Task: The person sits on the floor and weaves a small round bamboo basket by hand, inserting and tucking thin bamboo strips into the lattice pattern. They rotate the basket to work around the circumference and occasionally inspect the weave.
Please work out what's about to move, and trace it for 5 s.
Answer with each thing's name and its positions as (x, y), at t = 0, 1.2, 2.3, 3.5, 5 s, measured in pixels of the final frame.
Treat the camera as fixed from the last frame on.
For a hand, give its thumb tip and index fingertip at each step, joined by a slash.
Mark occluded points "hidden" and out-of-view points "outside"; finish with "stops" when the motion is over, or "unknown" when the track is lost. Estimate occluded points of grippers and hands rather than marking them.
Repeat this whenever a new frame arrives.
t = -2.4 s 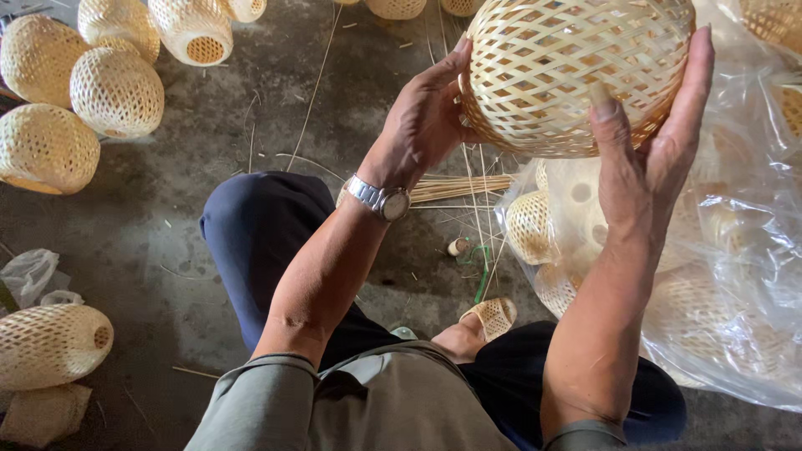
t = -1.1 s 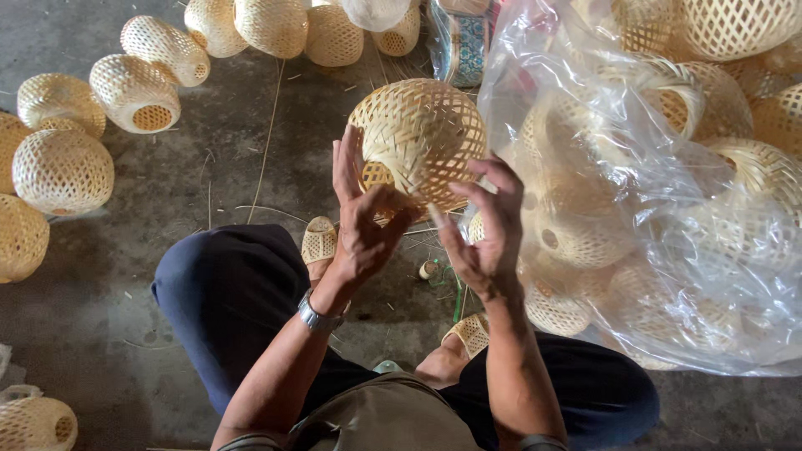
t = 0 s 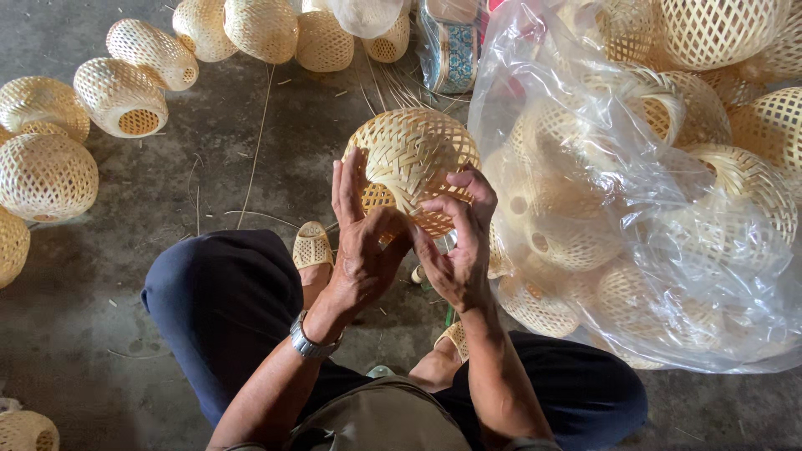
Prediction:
left hand: (413, 225)/(398, 220) (413, 234)/(392, 215) (399, 237)/(388, 233) (401, 231)/(393, 223) (404, 240)/(394, 231)
right hand: (411, 221)/(427, 202) (405, 227)/(428, 204) (411, 243)/(456, 176) (404, 240)/(417, 210) (407, 230)/(420, 201)

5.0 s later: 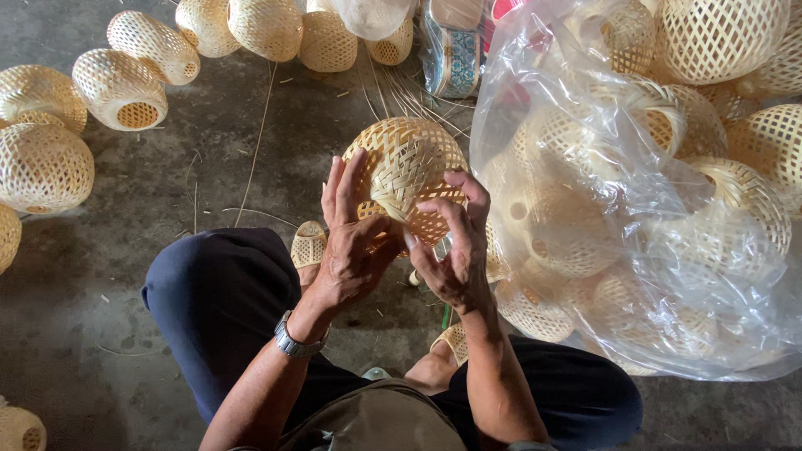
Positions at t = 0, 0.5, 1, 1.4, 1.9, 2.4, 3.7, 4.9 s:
left hand: (408, 242)/(398, 232) (410, 250)/(405, 236) (418, 253)/(408, 237) (412, 254)/(404, 238) (415, 255)/(407, 238) (415, 263)/(406, 245) (408, 233)/(392, 228) (423, 231)/(404, 213)
right hand: (411, 232)/(426, 203) (411, 230)/(430, 204) (418, 231)/(438, 206) (413, 234)/(432, 211) (409, 233)/(430, 209) (408, 235)/(445, 196) (402, 238)/(428, 213) (420, 231)/(442, 210)

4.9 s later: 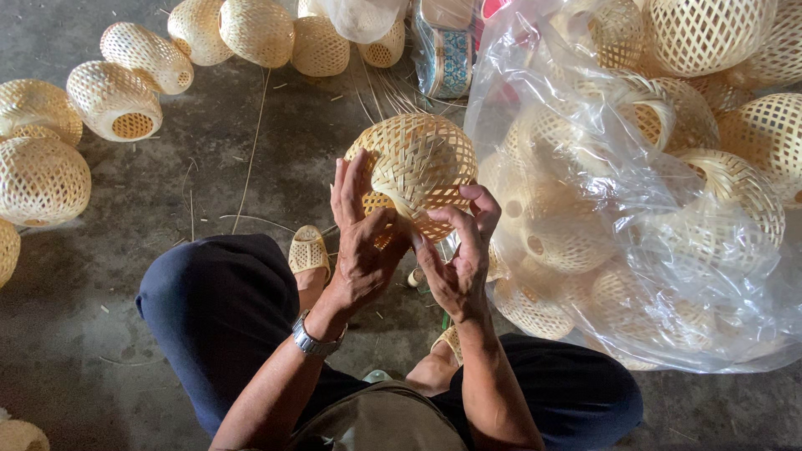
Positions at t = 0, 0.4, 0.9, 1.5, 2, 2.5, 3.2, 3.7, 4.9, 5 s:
round woven bamboo basket: (410, 178) (430, 175) (445, 177) (482, 198) (567, 229) (530, 207) (513, 194) (509, 192) (526, 201) (530, 206)
left hand: (416, 230)/(396, 213) (428, 224)/(409, 214) (445, 235)/(434, 215) (480, 275)/(465, 254) (513, 318)/(511, 286) (508, 287)/(503, 263) (506, 277)/(488, 257) (503, 271)/(486, 250) (494, 284)/(478, 257) (492, 292)/(485, 260)
right hand: (412, 230)/(433, 209) (421, 228)/(454, 201) (438, 236)/(467, 212) (478, 260)/(512, 245) (534, 310)/(644, 254) (517, 278)/(600, 254) (495, 267)/(536, 243) (491, 252)/(540, 233) (529, 276)/(609, 216) (559, 279)/(620, 197)

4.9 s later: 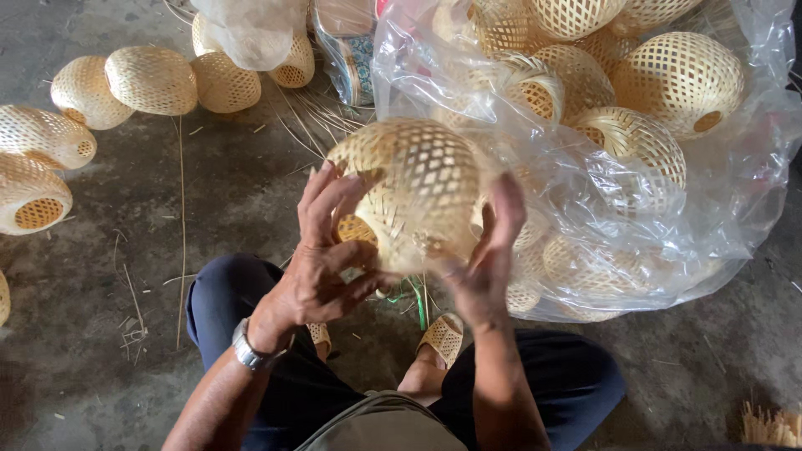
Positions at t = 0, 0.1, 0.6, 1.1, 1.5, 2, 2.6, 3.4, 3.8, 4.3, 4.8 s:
round woven bamboo basket: (403, 197) (411, 200) (403, 189) (392, 184) (390, 187) (383, 181) (384, 181) (385, 188) (384, 186) (386, 182) (404, 182)
left hand: (398, 283)/(376, 262) (400, 290)/(383, 262) (401, 255)/(385, 237) (396, 248)/(384, 240) (393, 246)/(382, 234) (395, 246)/(381, 239) (393, 250)/(382, 235) (392, 254)/(376, 233) (387, 247)/(379, 236) (399, 251)/(381, 233) (397, 263)/(385, 247)
right hand: (422, 267)/(484, 189) (449, 263)/(497, 167) (430, 250)/(483, 189) (401, 249)/(417, 225) (396, 246)/(417, 222) (405, 249)/(419, 220) (393, 242)/(419, 215) (391, 252)/(416, 227) (384, 239)/(414, 213) stops

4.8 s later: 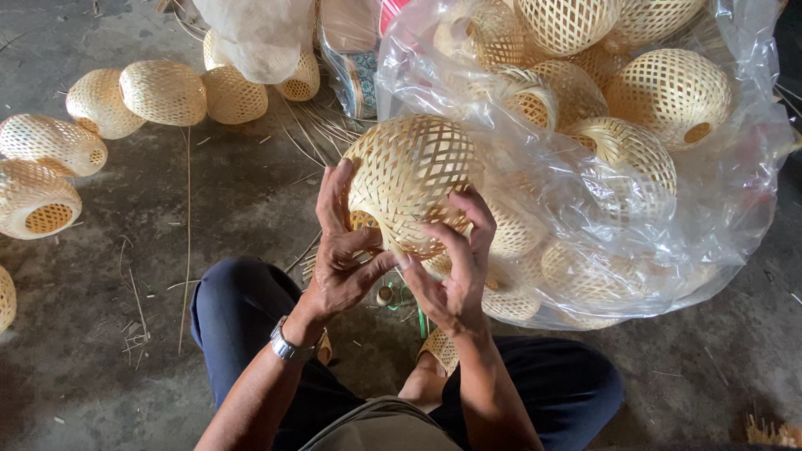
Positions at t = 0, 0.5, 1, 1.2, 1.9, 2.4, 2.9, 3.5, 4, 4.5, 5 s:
round woven bamboo basket: (412, 185) (403, 182) (392, 180) (378, 172) (397, 189) (396, 193) (386, 189) (384, 193) (390, 196) (384, 209) (377, 195)
left hand: (404, 264)/(392, 249) (404, 262)/(389, 250) (401, 259)/(381, 253) (398, 248)/(384, 243) (406, 258)/(392, 243) (402, 261)/(387, 254) (400, 264)/(388, 257) (401, 275)/(393, 258) (408, 272)/(387, 259) (402, 268)/(398, 251) (399, 275)/(392, 256)
right hand: (394, 244)/(424, 220) (400, 240)/(423, 223) (439, 214)/(451, 198) (397, 261)/(412, 249) (405, 243)/(421, 222) (393, 251)/(421, 225) (390, 255)/(415, 227) (395, 248)/(415, 216) (393, 252)/(420, 223) (388, 242)/(417, 217) (381, 253)/(403, 223)

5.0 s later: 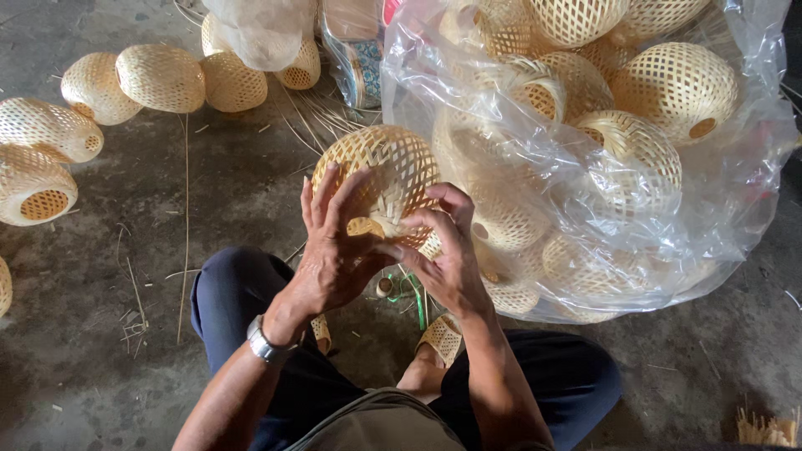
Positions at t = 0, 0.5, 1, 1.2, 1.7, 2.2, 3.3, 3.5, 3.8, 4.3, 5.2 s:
round woven bamboo basket: (377, 189) (421, 188) (394, 184) (396, 187) (393, 185) (389, 178) (382, 178) (383, 180) (377, 183) (388, 181) (386, 189)
left hand: (399, 270)/(392, 251) (400, 273)/(391, 240) (405, 242)/(385, 234) (403, 242)/(389, 235) (405, 243)/(393, 229) (399, 247)/(391, 237) (400, 249)/(390, 238) (401, 251)/(389, 244) (400, 249)/(388, 248) (394, 272)/(383, 242) (392, 253)/(381, 244)
right hand: (381, 248)/(404, 218) (460, 229)/(490, 181) (402, 245)/(419, 223) (403, 244)/(420, 222) (402, 247)/(420, 228) (405, 246)/(426, 222) (404, 245)/(418, 215) (407, 250)/(415, 213) (404, 250)/(416, 214) (420, 232)/(475, 178) (419, 236)/(458, 191)

